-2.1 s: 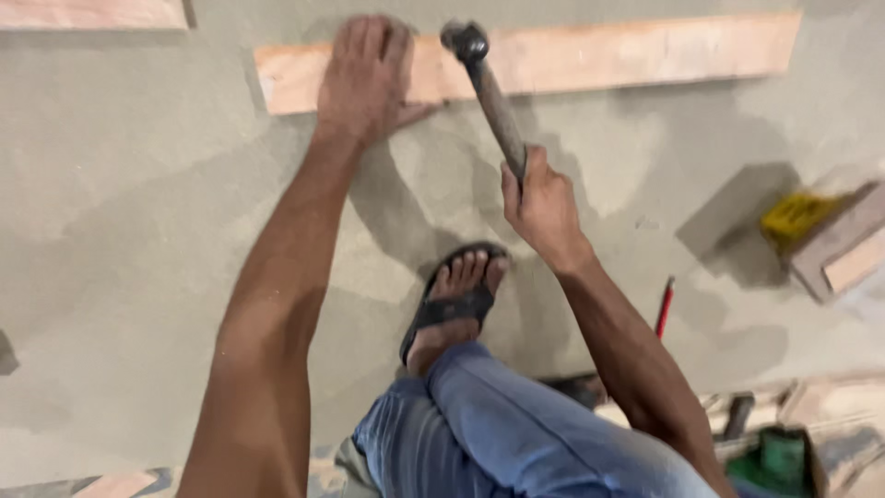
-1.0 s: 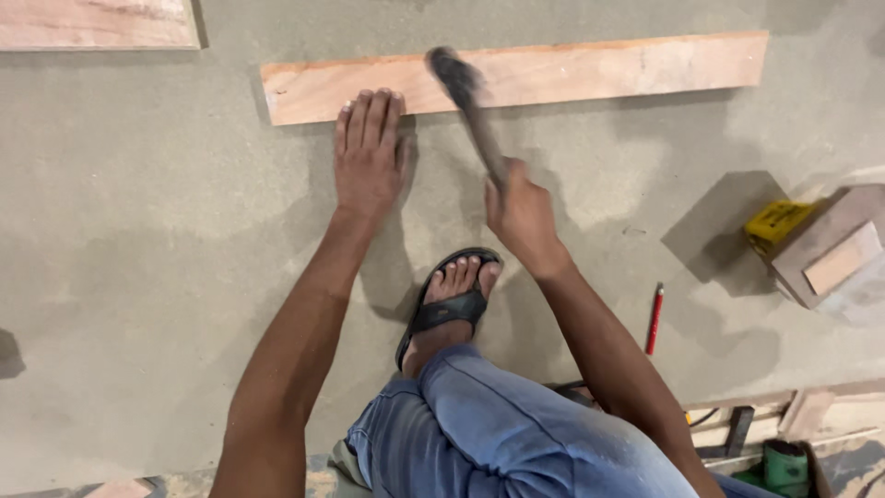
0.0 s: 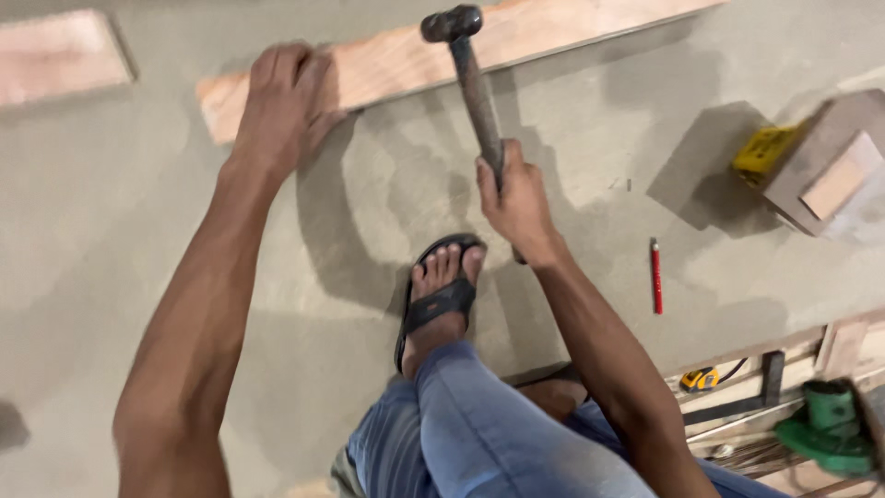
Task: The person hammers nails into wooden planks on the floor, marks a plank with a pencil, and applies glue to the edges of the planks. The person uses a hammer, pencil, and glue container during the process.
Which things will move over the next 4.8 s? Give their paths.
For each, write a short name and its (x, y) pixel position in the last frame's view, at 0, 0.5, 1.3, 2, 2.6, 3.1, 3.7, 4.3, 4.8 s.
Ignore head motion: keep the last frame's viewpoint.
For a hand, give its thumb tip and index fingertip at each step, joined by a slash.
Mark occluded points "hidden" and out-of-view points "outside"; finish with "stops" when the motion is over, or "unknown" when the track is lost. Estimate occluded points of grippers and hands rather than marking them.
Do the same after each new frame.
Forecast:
long plywood plank: (449, 50) (581, 19) (592, 43) (585, 45) (587, 42) (584, 35) stops
ball-peen hammer: (481, 118) (555, 111) (523, 127) (473, 138) (469, 158) (470, 127) (441, 126) (454, 114) (484, 147)
left hand: (340, 116)/(323, 59) (471, 66)/(458, 37) (375, 141)/(346, 65) (382, 142)/(356, 68) (381, 136)/(360, 69) (398, 149)/(353, 74) (464, 160)/(435, 119) (454, 163)/(429, 115) (458, 162)/(436, 127)
right hand: (481, 161)/(493, 153) (534, 144)/(537, 150) (514, 160)/(519, 167) (485, 187)/(497, 168) (467, 199)/(489, 181) (482, 180)/(494, 165) (477, 168)/(480, 138) (479, 173)/(488, 144) (481, 188)/(479, 170)

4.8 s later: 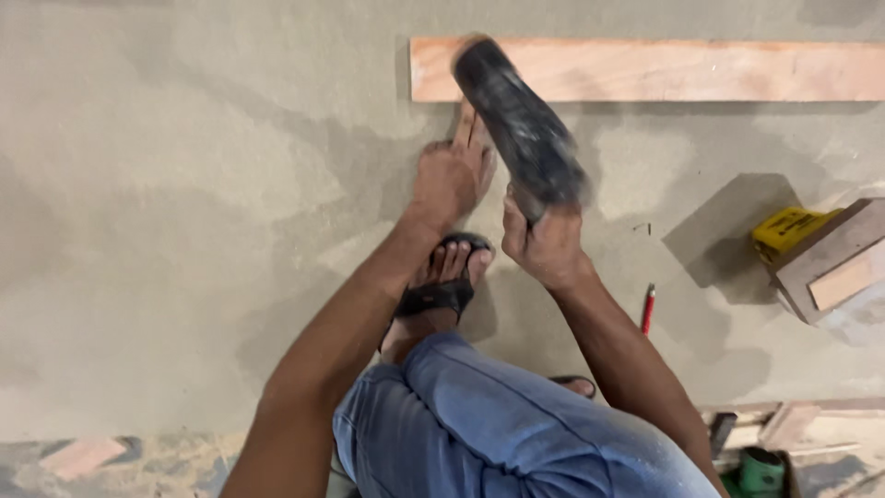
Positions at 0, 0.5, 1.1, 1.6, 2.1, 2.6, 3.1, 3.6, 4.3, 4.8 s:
long plywood plank: (657, 71) (657, 71) (657, 71) (657, 71) (657, 71) (655, 83) (667, 80) (667, 70) (638, 81) (638, 83)
ball-peen hammer: (528, 159) (539, 99) (556, 116) (557, 118) (562, 121) (710, 212) (774, 218) stops
left hand: (489, 158)/(478, 117) (466, 130)/(447, 77) (444, 88)/(431, 76) (463, 126)/(437, 71) (456, 138)/(467, 84) (564, 111)/(595, 58) (578, 78)/(578, 59) (566, 81)/(567, 44) (557, 68)/(563, 51) (562, 58)/(571, 39)
right hand: (510, 196)/(514, 178) (537, 155)/(553, 138) (546, 159)/(564, 145) (547, 156)/(562, 146) (546, 157)/(565, 144) (659, 228)/(716, 230) (708, 186)/(766, 163) (747, 114)/(834, 47) unknown

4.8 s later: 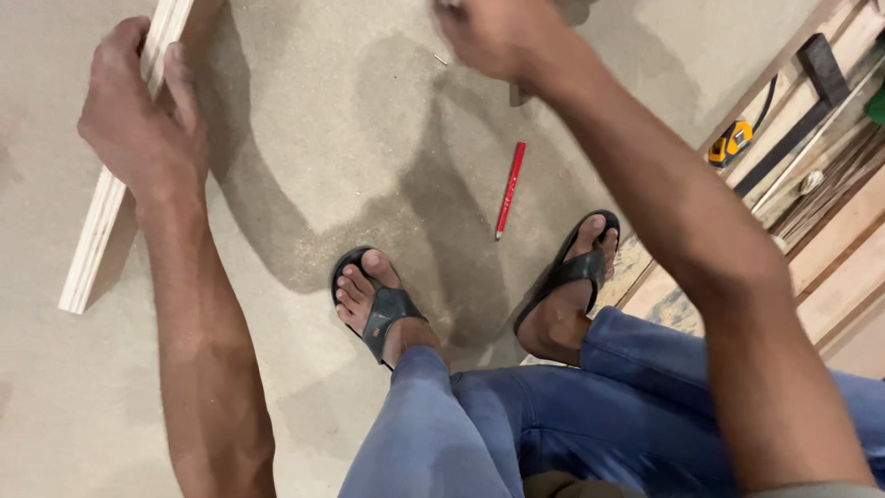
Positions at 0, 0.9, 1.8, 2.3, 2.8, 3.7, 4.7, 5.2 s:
long plywood plank: (169, 21) outside outside outside outside (145, 19) (28, 234) (70, 193)
ball-peen hammer: (520, 94) (589, 37) outside outside stops
red pencil: (510, 191) (510, 191) (510, 191) (510, 191) (510, 191) (510, 191) (81, 199) outside
left hand: (160, 60)/(140, 37) (382, 88)/(381, 64) (375, 85)/(366, 54) (360, 87)/(328, 47) (361, 92)/(328, 49) (217, 59)/(161, 27) (100, 351)/(57, 340) (199, 211)/(107, 220)
right hand: (439, 5)/(445, 13) (589, 55)/(608, 22) (455, 72)/(485, 13) outside unknown

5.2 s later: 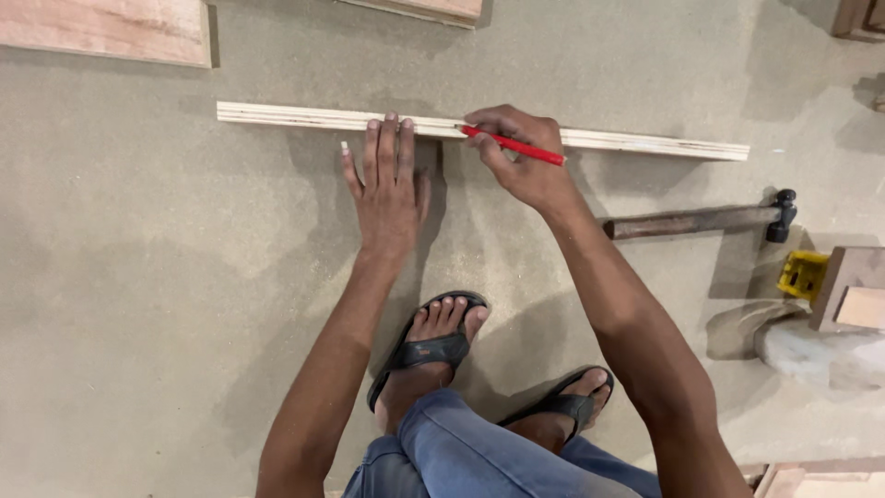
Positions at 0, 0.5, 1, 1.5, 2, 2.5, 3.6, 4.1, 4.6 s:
long plywood plank: (481, 131) (482, 134) (476, 133) (482, 135) (487, 135) (480, 167) (489, 161) (505, 160) (505, 158)
red pencil: (512, 144) (470, 135) (516, 139) (584, 146) (622, 163) (571, 167) (579, 184) stops
left hand: (426, 175)/(406, 125) (417, 176)/(404, 131) (412, 177)/(401, 132) (408, 176)/(396, 133) (407, 182)/(389, 138) (386, 197)/(383, 134) (428, 170)/(458, 149) (268, 153)/(251, 127) (256, 156)/(242, 133)
right hand: (482, 140)/(473, 122) (446, 139)/(436, 128) (488, 138)/(476, 131) (547, 148)/(535, 141) (584, 150)/(580, 136) (557, 202)/(563, 141) (557, 195)/(569, 158) (559, 189)/(578, 157) (557, 189)/(579, 155)

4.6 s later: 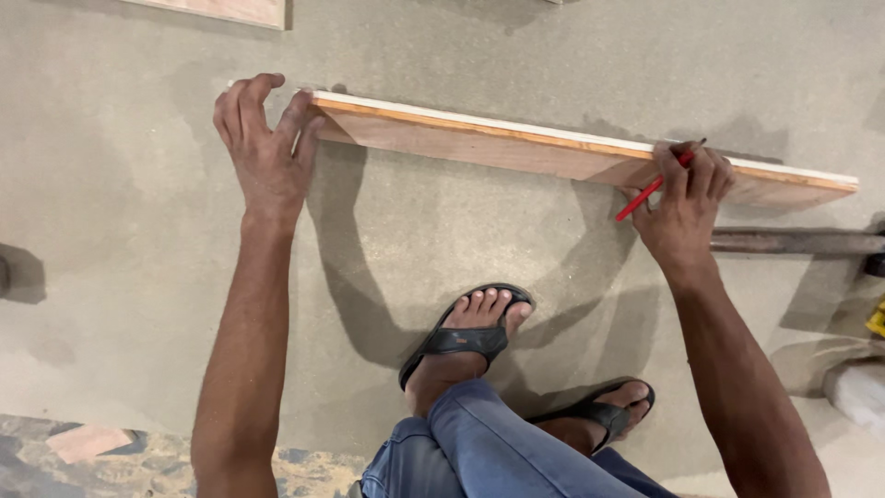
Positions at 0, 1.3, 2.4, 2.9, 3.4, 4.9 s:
long plywood plank: (581, 152) (551, 155) (580, 103) (587, 99) (565, 128) (508, 123)
red pencil: (660, 181) (642, 187) (714, 135) (716, 135) (665, 169) (626, 164)
left hand: (319, 124)/(307, 101) (565, 170)/(585, 149) (548, 116)/(540, 83) (558, 109)/(541, 74) (528, 174)/(529, 126) (445, 143)/(413, 94)
right hand: (626, 187)/(660, 153) (614, 195)/(647, 153) (663, 122)/(678, 110) (671, 114)/(679, 110) (624, 186)/(663, 131) (589, 180)/(615, 127)

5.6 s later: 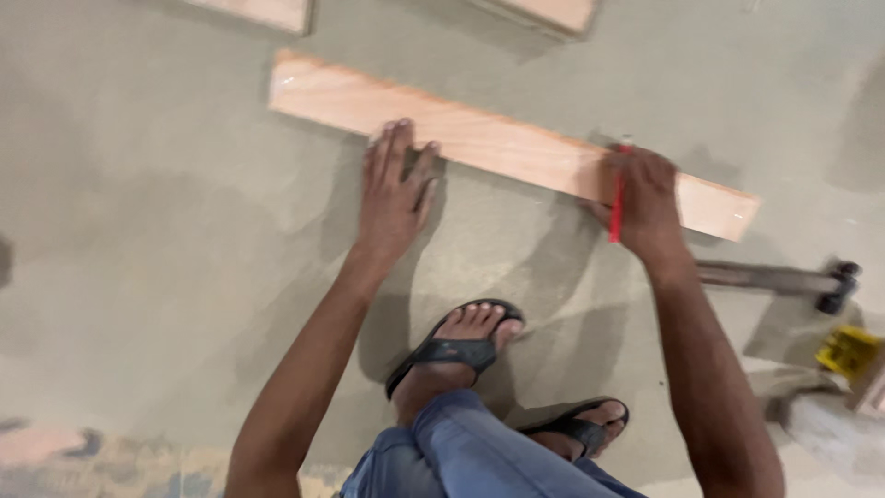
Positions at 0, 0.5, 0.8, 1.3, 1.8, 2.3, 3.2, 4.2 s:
long plywood plank: (512, 147) (428, 147) (371, 160) (299, 234) (293, 136) outside outside hidden
red pencil: (619, 194) (579, 207) (560, 202) (667, 247) (497, 296) (381, 76) (474, 142) (676, 389)
left hand: (432, 184)/(428, 141) (383, 196)/(390, 179) (414, 192)/(444, 184) (121, 151)/(173, 140) (185, 118)/(241, 108) (296, 143)/(252, 120) (296, 157)/(255, 132) (684, 292)/(713, 266)
right hand: (585, 204)/(611, 161) (541, 216)/(545, 205) (514, 196)/(495, 210) (611, 233)/(557, 232) (445, 323)/(433, 226) (350, 67)/(346, 40) (464, 118)/(459, 107) (693, 388)/(721, 364)

